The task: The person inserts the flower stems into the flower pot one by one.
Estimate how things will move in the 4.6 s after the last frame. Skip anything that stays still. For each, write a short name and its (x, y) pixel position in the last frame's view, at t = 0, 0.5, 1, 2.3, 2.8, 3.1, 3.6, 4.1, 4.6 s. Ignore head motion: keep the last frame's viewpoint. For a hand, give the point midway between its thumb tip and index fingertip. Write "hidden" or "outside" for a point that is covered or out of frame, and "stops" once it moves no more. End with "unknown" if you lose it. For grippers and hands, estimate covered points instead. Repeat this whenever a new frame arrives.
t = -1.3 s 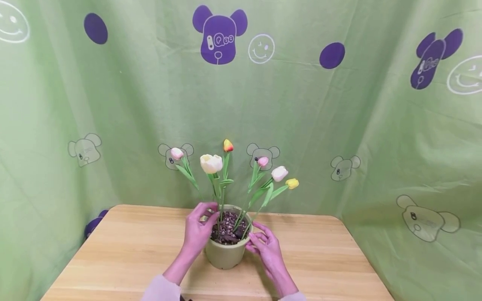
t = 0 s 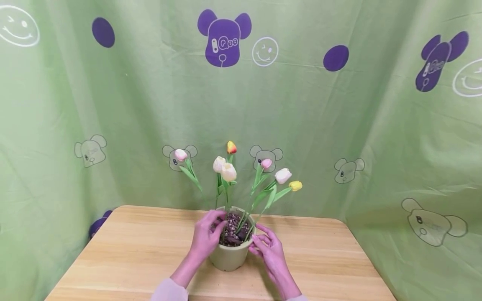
cream artificial tulip: (227, 197) (230, 201) (232, 200) (234, 204) (236, 202) (235, 198) stops
left hand: (239, 217) (240, 222) (241, 223) (241, 226) (242, 226) (241, 223) (240, 221) (233, 220) (221, 224)

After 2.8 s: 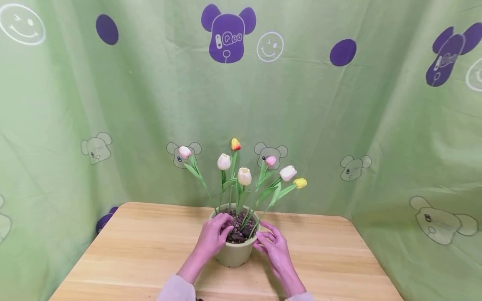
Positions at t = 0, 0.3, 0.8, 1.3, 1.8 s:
left hand: (246, 224) (246, 220) (245, 219) (238, 218) (225, 222)

